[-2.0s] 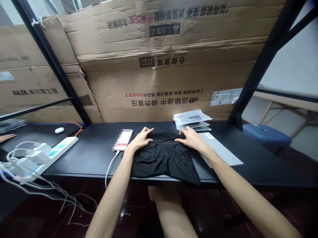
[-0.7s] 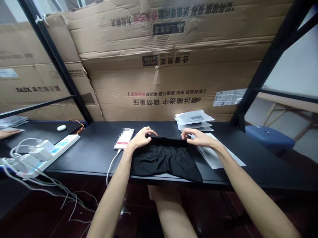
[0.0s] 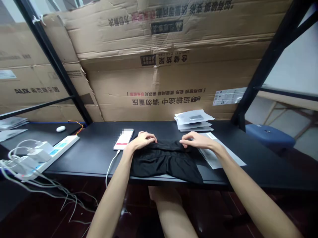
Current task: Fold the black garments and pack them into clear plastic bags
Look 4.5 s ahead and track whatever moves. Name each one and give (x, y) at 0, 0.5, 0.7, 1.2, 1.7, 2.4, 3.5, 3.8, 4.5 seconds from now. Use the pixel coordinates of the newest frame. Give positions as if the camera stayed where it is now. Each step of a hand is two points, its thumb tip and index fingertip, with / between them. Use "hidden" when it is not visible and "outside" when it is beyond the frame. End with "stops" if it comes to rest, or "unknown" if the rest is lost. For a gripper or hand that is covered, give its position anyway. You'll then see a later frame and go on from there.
black garment: (165, 159) (166, 160) (166, 160) (166, 157) (165, 155) (170, 146) (173, 141) (172, 143) (168, 143)
left hand: (154, 139)/(156, 144) (155, 144)/(155, 144) (155, 144)/(155, 144) (153, 140)/(156, 139) (133, 170)/(136, 166) (138, 139)/(139, 140) (143, 132)/(144, 133) (145, 135)/(140, 135) (148, 132)/(147, 128)
right hand: (180, 142)/(187, 149) (181, 144)/(182, 144) (183, 143)/(183, 144) (184, 139)/(183, 140) (203, 177)/(200, 175) (204, 140)/(203, 141) (148, 144)/(155, 132) (146, 148)/(156, 136) (140, 150)/(148, 139)

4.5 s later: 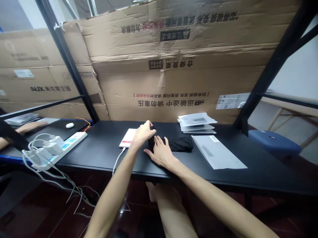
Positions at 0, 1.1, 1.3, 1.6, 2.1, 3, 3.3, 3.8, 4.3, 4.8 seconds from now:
black garment: (171, 143) (164, 145) (166, 145) (164, 145) (175, 145) (179, 149) (180, 150) (176, 154) (176, 154) (174, 139)
translucent plastic bag: (218, 152) (218, 152) (218, 152) (218, 152) (218, 152) (216, 149) (205, 146) (182, 143) (173, 139) (158, 139)
left hand: (153, 131)/(152, 128) (151, 140)/(147, 143) (158, 142)/(150, 145) (154, 141)/(150, 138) (169, 150)/(173, 138) (181, 157)/(179, 142) (184, 154)/(181, 143) (177, 139)/(180, 138) (167, 143)/(173, 142) (166, 142)/(169, 138)
right hand: (145, 149)/(152, 139) (167, 153)/(171, 139) (167, 153)/(171, 142) (172, 154)/(174, 142) (174, 156)/(172, 145) (204, 154)/(206, 150) (213, 152)/(211, 154) (190, 139)/(187, 141) (178, 168)/(177, 162) (171, 142)/(169, 141)

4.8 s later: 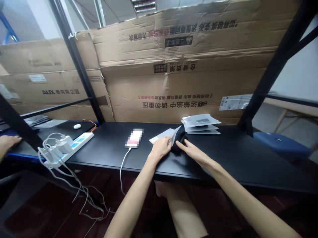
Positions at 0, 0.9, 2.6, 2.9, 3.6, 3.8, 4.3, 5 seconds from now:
translucent plastic bag: (164, 137) (159, 134) (168, 134) (168, 133) (169, 130) (170, 131) stops
left hand: (171, 141)/(173, 138) (164, 141)/(166, 134) (167, 136)/(170, 140) (168, 135)/(169, 132) (172, 138)/(174, 132) (170, 140)/(174, 133) (171, 139)/(174, 135) (172, 137)/(176, 132)
right hand: (176, 141)/(174, 140) (182, 133)/(182, 131) unknown

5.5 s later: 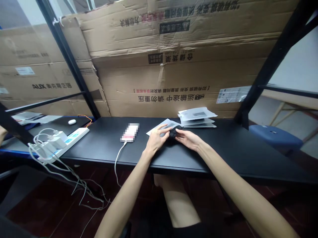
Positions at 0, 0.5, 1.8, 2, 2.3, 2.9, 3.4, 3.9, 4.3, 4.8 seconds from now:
translucent plastic bag: (164, 128) (171, 129) (173, 140) (173, 142) (176, 143) (180, 148) (190, 152) (176, 148) (189, 113) (191, 109)
left hand: (169, 133)/(173, 128) (172, 138)/(177, 134) (168, 158)/(171, 158) (168, 159)/(171, 159) (168, 160)/(172, 159) (164, 158)/(167, 157) (163, 157)/(164, 156) (161, 152)/(162, 152) (158, 148)/(161, 144) (161, 150)/(161, 141)
right hand: (175, 131)/(174, 130) (173, 134)/(175, 132) (173, 160)/(168, 158) (172, 160)/(169, 160) (173, 159)/(170, 159) (186, 153)/(183, 154) (211, 155)/(209, 155) (185, 148)/(174, 140) (201, 115)/(191, 108) (198, 113)/(195, 106)

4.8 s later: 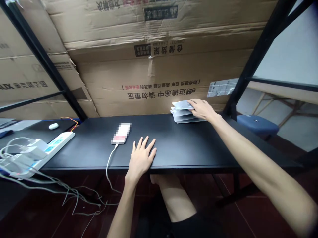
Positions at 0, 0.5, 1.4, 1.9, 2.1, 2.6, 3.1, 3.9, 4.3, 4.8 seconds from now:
translucent plastic bag: (184, 105) (192, 106) stops
right hand: (190, 108)/(187, 101) (184, 115)/(188, 99) (180, 146)/(181, 136) stops

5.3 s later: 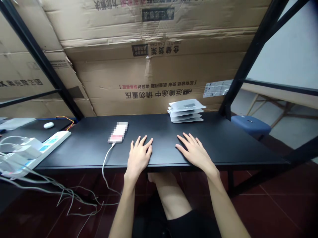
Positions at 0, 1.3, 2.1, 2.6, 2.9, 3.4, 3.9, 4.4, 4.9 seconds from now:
translucent plastic bag: (187, 105) (187, 105) (187, 105) (173, 120) (168, 132) (167, 134) (163, 135) stops
left hand: (150, 146)/(153, 139) (148, 149)/(153, 145) (148, 149)/(153, 145) (147, 149)/(153, 145) (146, 149)/(153, 144) (147, 144)/(151, 143) (167, 147)/(168, 145) (165, 149)/(167, 151) (162, 147)/(165, 148)
right hand: (177, 145)/(178, 137) (181, 142)/(181, 134) (189, 106)/(187, 107) (175, 121)/(174, 127) (167, 137)/(166, 142) (188, 142)/(186, 138) (170, 150)/(166, 147) (172, 148)/(169, 150) (177, 143)/(170, 141)

